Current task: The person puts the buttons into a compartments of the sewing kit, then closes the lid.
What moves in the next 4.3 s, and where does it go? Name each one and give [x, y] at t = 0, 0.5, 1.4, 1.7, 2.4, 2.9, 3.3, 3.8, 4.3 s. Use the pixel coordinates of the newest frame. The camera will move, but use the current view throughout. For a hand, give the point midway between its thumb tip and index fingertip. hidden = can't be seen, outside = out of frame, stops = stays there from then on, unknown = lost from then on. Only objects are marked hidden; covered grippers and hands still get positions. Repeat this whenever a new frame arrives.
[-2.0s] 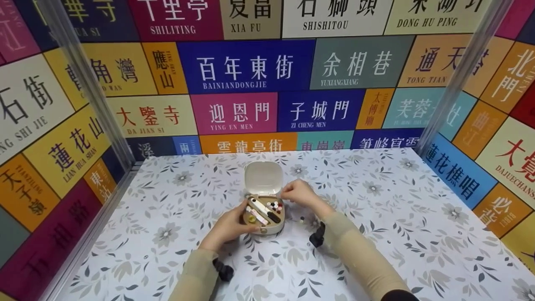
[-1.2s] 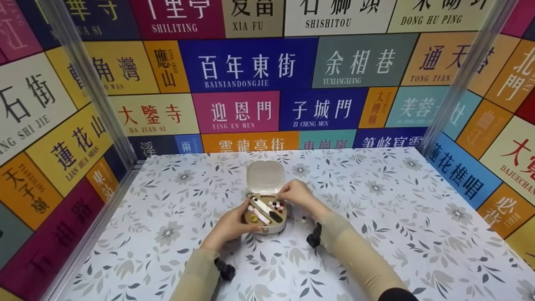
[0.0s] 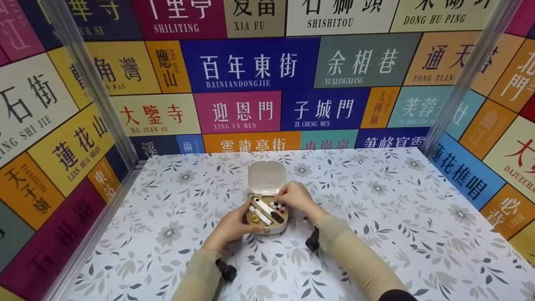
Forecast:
right hand: [282, 196] [282, 196] [304, 196] [309, 200] [312, 210] [311, 212] stops

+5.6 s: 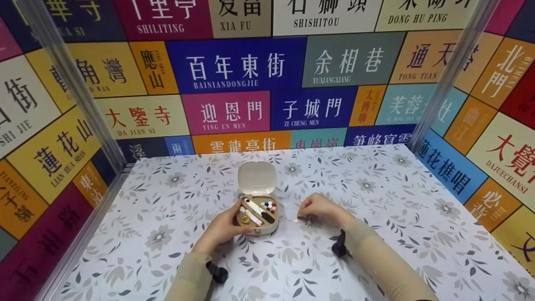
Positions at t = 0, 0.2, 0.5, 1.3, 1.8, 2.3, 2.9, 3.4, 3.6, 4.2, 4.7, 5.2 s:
small dark button: [298, 217] [299, 216] [298, 215] [299, 206] [297, 201] [296, 198] [290, 196] [285, 195] [283, 196] [277, 197] [270, 196] [265, 198]
right hand: [304, 211] [304, 210] [303, 209] [305, 200] [302, 196] [301, 192] [296, 190] [290, 190] [288, 190] [282, 192] [275, 194] [270, 194]

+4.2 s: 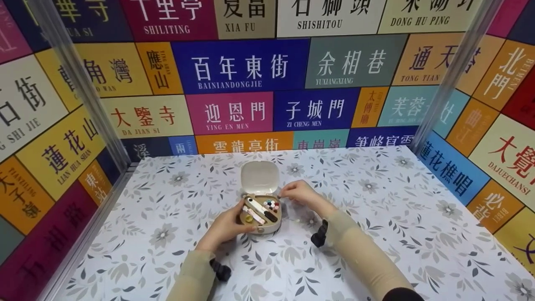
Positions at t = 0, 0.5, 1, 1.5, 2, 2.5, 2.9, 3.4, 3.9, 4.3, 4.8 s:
small dark button: [280, 196] [273, 196] [268, 197] [265, 198] hidden hidden hidden hidden hidden hidden hidden
right hand: [285, 192] [278, 193] [273, 194] [271, 193] [270, 194] [267, 195] [267, 195] [270, 193] [288, 193] [298, 201] [303, 212]

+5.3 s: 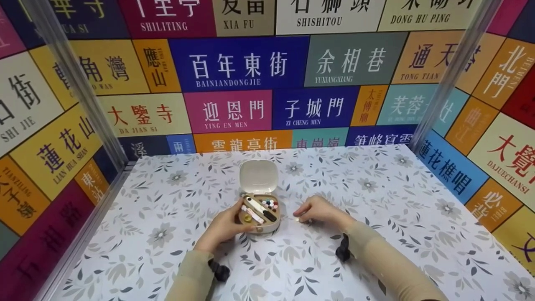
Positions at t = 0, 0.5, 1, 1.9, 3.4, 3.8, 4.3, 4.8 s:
small cream button: [297, 220] [297, 219] [297, 222] [298, 223] [302, 207] [305, 205] [303, 202] [299, 198]
right hand: [303, 214] [302, 215] [303, 216] [303, 218] [307, 203] [310, 200] [308, 195] [305, 193]

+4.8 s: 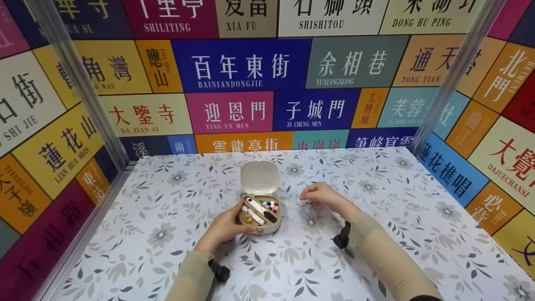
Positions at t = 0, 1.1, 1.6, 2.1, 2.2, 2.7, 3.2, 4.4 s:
small cream button: [300, 199] [290, 199] [285, 197] [278, 195] [277, 195] [272, 196] [267, 197] hidden
right hand: [305, 194] [295, 194] [290, 192] [284, 191] [283, 191] [278, 192] [274, 193] [272, 195]

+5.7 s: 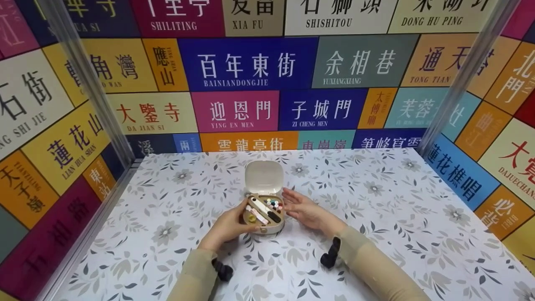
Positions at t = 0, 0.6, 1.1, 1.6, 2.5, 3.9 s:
left hand: [260, 207] [260, 208] [260, 207] [257, 167] [267, 163] [269, 174]

